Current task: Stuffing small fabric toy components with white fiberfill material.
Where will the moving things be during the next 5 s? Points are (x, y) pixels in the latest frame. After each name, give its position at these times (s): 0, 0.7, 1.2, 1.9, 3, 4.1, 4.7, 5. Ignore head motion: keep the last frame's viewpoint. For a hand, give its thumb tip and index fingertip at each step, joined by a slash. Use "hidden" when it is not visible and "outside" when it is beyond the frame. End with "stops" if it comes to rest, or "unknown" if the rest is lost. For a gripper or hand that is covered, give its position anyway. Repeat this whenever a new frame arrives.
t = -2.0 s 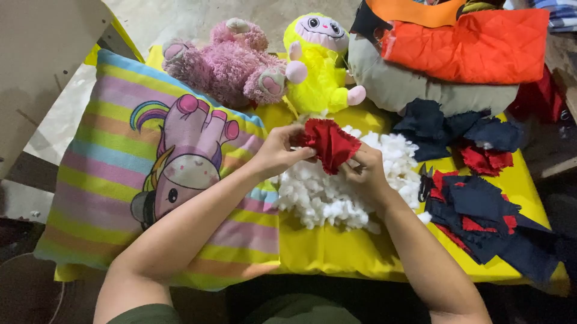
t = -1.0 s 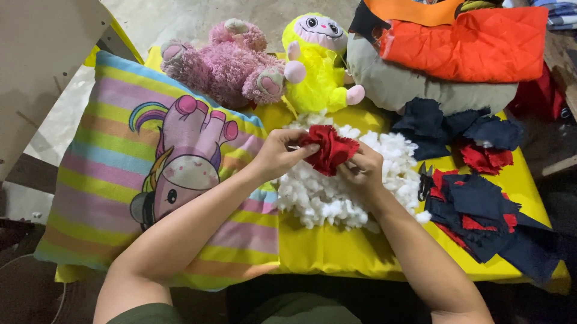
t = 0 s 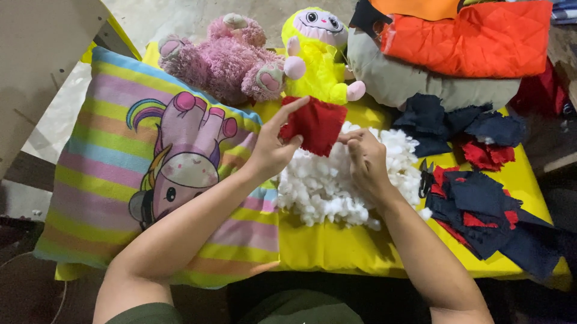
red fabric pouch: (316, 125) (319, 149) (332, 136) (563, 159) (480, 199) stops
dark navy fabric pouch: (497, 128) (497, 128) (497, 128) (497, 128) (497, 128) (382, 119) (324, 136) (328, 141)
left hand: (300, 138)/(307, 99) (313, 136)/(315, 130) (316, 136)/(301, 110) (331, 167)/(337, 139) (437, 129)/(437, 123) (352, 117)/(355, 110) (300, 136)/(307, 123) (309, 141)/(310, 124)
right hand: (352, 139)/(337, 138) (340, 141)/(334, 140) (360, 131)/(354, 130) (553, 177)/(542, 176) (515, 245)/(522, 226) (472, 209)/(480, 179) (326, 148)/(332, 136) (327, 148)/(336, 147)

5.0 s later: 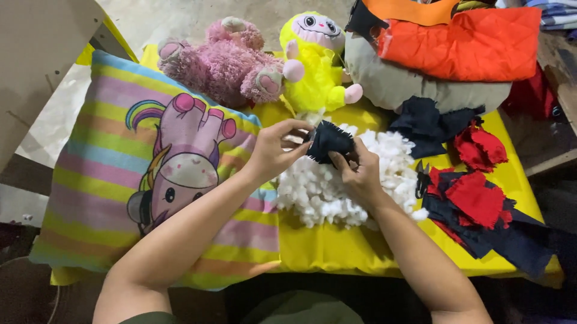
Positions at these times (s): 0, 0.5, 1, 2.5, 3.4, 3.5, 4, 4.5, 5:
dark navy fabric pouch: (330, 142) (332, 147) (333, 151) (329, 149) (320, 160) (321, 159) (322, 157) (326, 159) (338, 160)
left hand: (311, 142)/(312, 125) (315, 152)/(318, 137) (315, 157)/(321, 145) (319, 158)/(317, 140) (314, 169)/(313, 156) (314, 166)/(313, 155) (322, 169)/(318, 150) (323, 165)/(319, 149) (320, 157)/(314, 153)
right hand: (329, 149)/(337, 148) (335, 148)/(341, 155) (332, 154)/(343, 161) (334, 154)/(342, 148) (329, 161)/(330, 160) (329, 162)/(330, 160) (334, 157)/(331, 154) (333, 158)/(330, 159) (341, 159)/(341, 159)

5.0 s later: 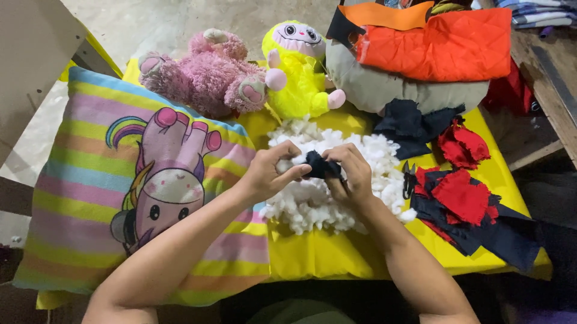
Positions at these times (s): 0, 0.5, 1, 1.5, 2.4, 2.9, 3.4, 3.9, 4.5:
dark navy fabric pouch: (322, 166) (344, 149) (328, 155) (320, 158) (316, 166) (313, 162) (309, 168) (318, 149) (312, 151)
left hand: (304, 163)/(298, 159) (296, 155)/(289, 145) (311, 169)/(309, 151) (306, 166)/(303, 159) (311, 180)/(309, 164) (310, 174)/(308, 157) (316, 181)/(299, 174) (330, 170)/(318, 153) (310, 165)/(302, 157)
right hand: (325, 164)/(325, 164) (359, 150)/(362, 142) (331, 156)/(336, 150) (328, 163)/(336, 154) (326, 156)/(324, 159) (326, 160)/(325, 157) (321, 161)/(319, 159) (330, 142)/(332, 140) (323, 153)/(324, 155)

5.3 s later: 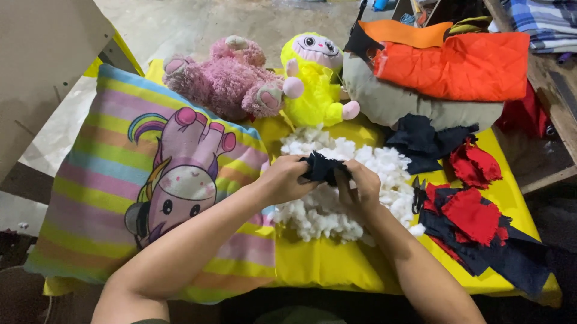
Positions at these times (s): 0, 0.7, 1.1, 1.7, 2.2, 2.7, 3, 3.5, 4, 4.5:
dark navy fabric pouch: (323, 168) (333, 160) (353, 150) (334, 169) (323, 172) (323, 172) (338, 164) (321, 157) (336, 150) (291, 166)
left hand: (319, 184)/(304, 181) (325, 174)/(309, 173) (313, 156)/(314, 156) (320, 171)/(318, 161) (313, 160)/(315, 154) (316, 162)/(318, 158) (316, 160)/(319, 142) (323, 198)/(307, 179) (326, 173)/(314, 128) (315, 159)/(326, 151)
right hand: (336, 168)/(335, 172) (348, 162)/(346, 169) (375, 154)/(371, 155) (347, 162)/(345, 160) (329, 173)/(334, 166) (330, 166)/(329, 167) (351, 161)/(352, 157) (328, 161)/(333, 159) (347, 152)/(353, 152) (284, 159)/(277, 165)

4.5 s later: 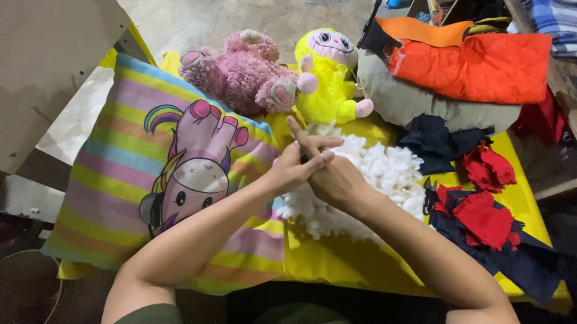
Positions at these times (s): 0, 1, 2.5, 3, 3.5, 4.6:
dark navy fabric pouch: (306, 160) (391, 157) hidden hidden hidden (532, 250)
left hand: (331, 154)/(342, 146) (337, 175)/(337, 165) (334, 190)/(339, 178) (335, 185)/(339, 173) (337, 189)/(344, 178) (435, 124)/(429, 122)
right hand: (299, 154)/(291, 159) (408, 131)/(392, 134) (508, 104)/(515, 117) unknown

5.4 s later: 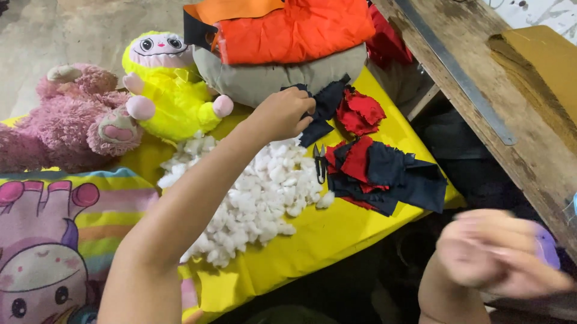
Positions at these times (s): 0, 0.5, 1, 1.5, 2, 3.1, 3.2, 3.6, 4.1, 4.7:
red fabric pouch: (361, 112) (361, 112) (365, 91) (184, 132) (190, 162) (203, 170) (204, 169) (202, 172) (204, 175) (190, 161)
left hand: (311, 119)/(311, 113) (351, 115)/(382, 92) (344, 95)/(356, 86) (164, 137)/(170, 122) (207, 184)/(184, 150) (212, 185)/(195, 152) (212, 182)/(198, 153) (210, 177)/(197, 153) (211, 181)/(201, 164) (198, 168)/(181, 146)
right hand: (475, 216)/(500, 228) (423, 178)/(438, 183) (387, 214)/(370, 189) (296, 194)/(286, 176) (216, 160)/(211, 156) (225, 161)/(222, 163) (225, 162)/(223, 163) (213, 166)/(213, 165) (209, 174)/(211, 171) (240, 151)/(242, 150)

